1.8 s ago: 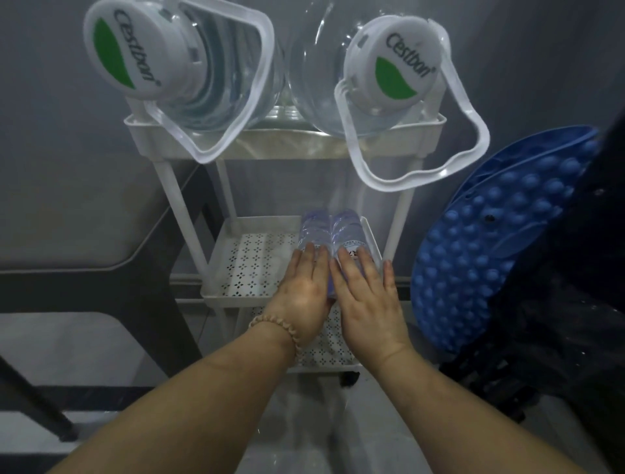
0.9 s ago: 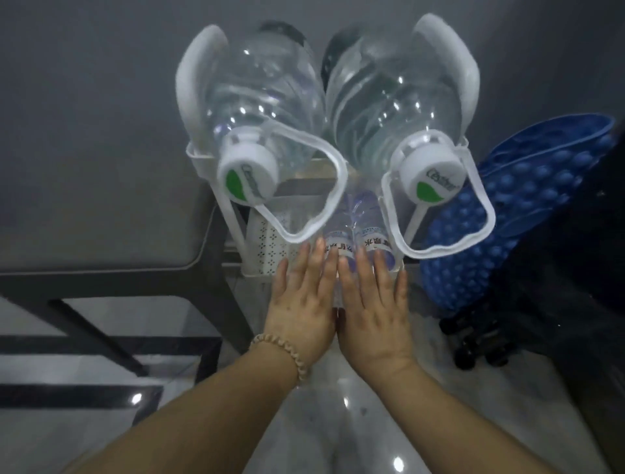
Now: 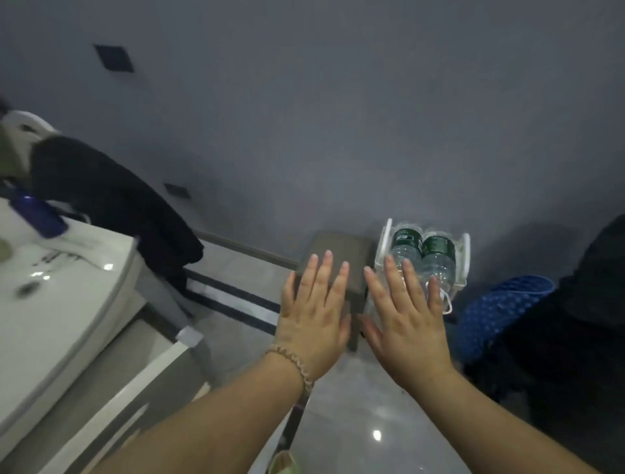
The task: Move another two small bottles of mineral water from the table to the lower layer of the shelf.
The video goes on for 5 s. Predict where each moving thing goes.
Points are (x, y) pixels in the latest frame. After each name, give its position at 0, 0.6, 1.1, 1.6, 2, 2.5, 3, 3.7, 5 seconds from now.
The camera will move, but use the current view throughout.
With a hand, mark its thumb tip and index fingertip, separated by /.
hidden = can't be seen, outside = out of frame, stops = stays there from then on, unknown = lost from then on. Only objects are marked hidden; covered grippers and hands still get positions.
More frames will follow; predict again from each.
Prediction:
left hand: (349, 316)/(339, 264) outside unknown
right hand: (362, 312)/(371, 265) outside unknown

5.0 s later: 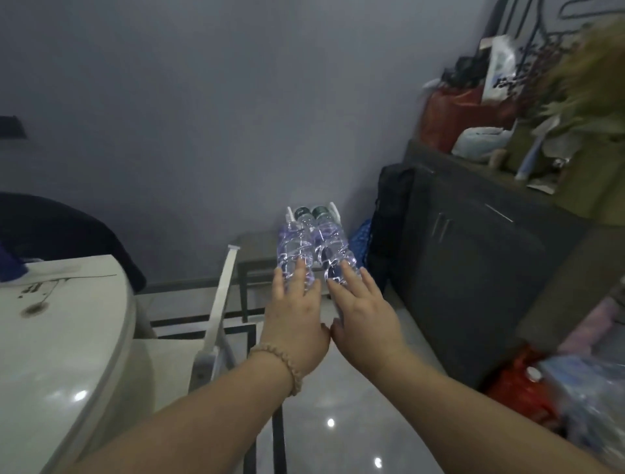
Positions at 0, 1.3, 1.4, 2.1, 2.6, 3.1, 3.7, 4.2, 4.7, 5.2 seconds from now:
small clear water bottle: (296, 259) (325, 240) (323, 242) (308, 253) (306, 248) stops
small clear water bottle: (335, 256) (340, 238) (337, 239) (321, 254) (318, 246) (311, 253) (310, 253) (309, 252) (309, 252) hidden
left hand: (336, 312)/(326, 262) (342, 251)/(336, 239) (339, 253)/(333, 243) (319, 265)/(317, 260) (315, 258)/(312, 253) (308, 256)/(306, 252) (309, 255)/(307, 253) (312, 259)/(305, 251) (310, 264)/(305, 255) (301, 251)/(300, 242)
right hand: (334, 314)/(326, 267) (346, 252)/(337, 241) (343, 253)/(335, 242) (324, 270)/(319, 260) (318, 257)/(316, 248) (316, 256)/(317, 256) (315, 267)/(313, 253) (313, 272)/(313, 255) (311, 268)/(312, 253) (312, 258)/(307, 242)

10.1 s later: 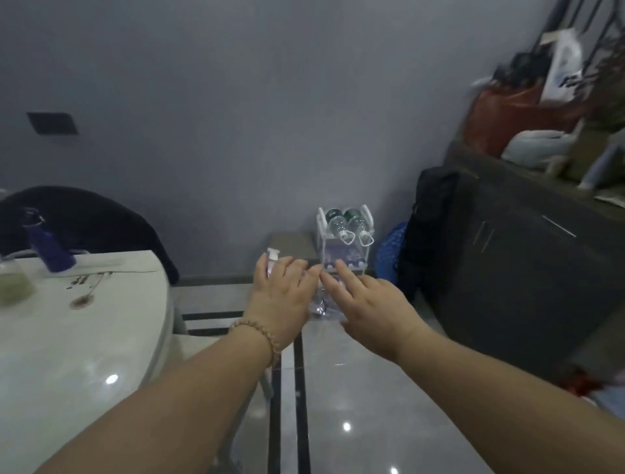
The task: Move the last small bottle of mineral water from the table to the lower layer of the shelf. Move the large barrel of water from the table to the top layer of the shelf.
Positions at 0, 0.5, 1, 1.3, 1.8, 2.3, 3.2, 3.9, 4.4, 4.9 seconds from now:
small clear water bottle: (318, 298) (367, 245) (371, 208) (366, 208) (352, 206) (347, 207) (346, 209) (350, 214) stops
left hand: (307, 301)/(318, 263) (363, 242)/(372, 216) (370, 203)/(376, 185) (362, 201)/(368, 186) (350, 199)/(353, 188) (345, 213)/(341, 204) (344, 219)/(339, 207) (362, 185)/(356, 168) (358, 171)/(347, 146) (302, 215)/(277, 181)
right hand: (337, 313)/(322, 264) (387, 271)/(380, 231) (382, 218)/(379, 193) (376, 214)/(371, 195) (361, 212)/(358, 199) (345, 210)/(349, 199) (345, 217)/(346, 204) (364, 184)/(366, 169) (361, 182)/(360, 159) (301, 218)/(299, 177)

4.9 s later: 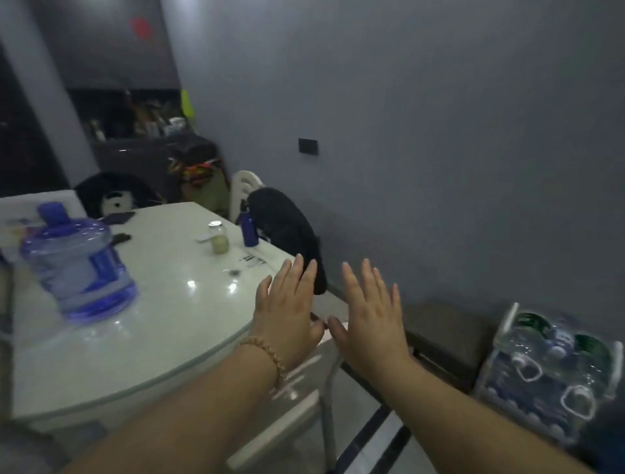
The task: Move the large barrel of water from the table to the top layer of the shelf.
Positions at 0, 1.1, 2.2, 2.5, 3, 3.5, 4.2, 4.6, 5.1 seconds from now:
large blue water barrel: (78, 268) (78, 268) (75, 261) (73, 262) (53, 296) (41, 311) (31, 308) stops
left hand: (333, 306)/(313, 250) (6, 295)/outside (40, 272)/(49, 236) (35, 270)/(45, 239) outside/(16, 272) outside (9, 265)/(34, 243) (16, 265)/(40, 246) (26, 257)/(34, 246)
right hand: (327, 308)/(349, 256) (41, 303)/(39, 260) (72, 261)/(56, 235) (66, 266)/(53, 240) (39, 306)/(21, 272) (27, 329)/(6, 288) (29, 320)/outside (38, 316)/(19, 277) (38, 306)/(18, 282)

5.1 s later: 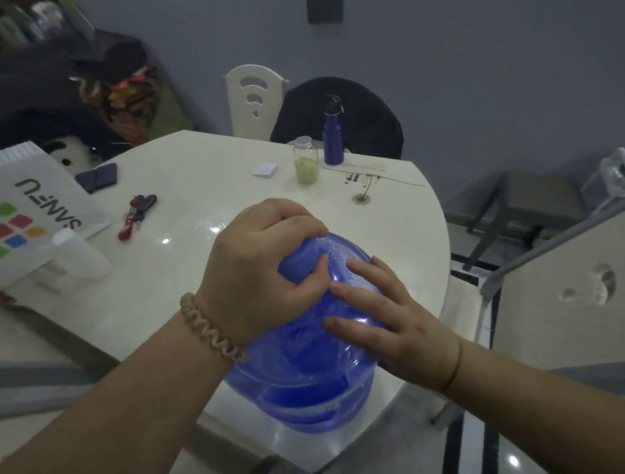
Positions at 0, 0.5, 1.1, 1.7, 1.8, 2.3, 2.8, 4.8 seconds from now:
large blue water barrel: (305, 334) (320, 398) outside hidden hidden hidden outside outside
left hand: (321, 253)/(320, 227) (345, 276)/(344, 249) outside unknown
right hand: (333, 328)/(323, 303) (358, 373)/(342, 340) outside unknown

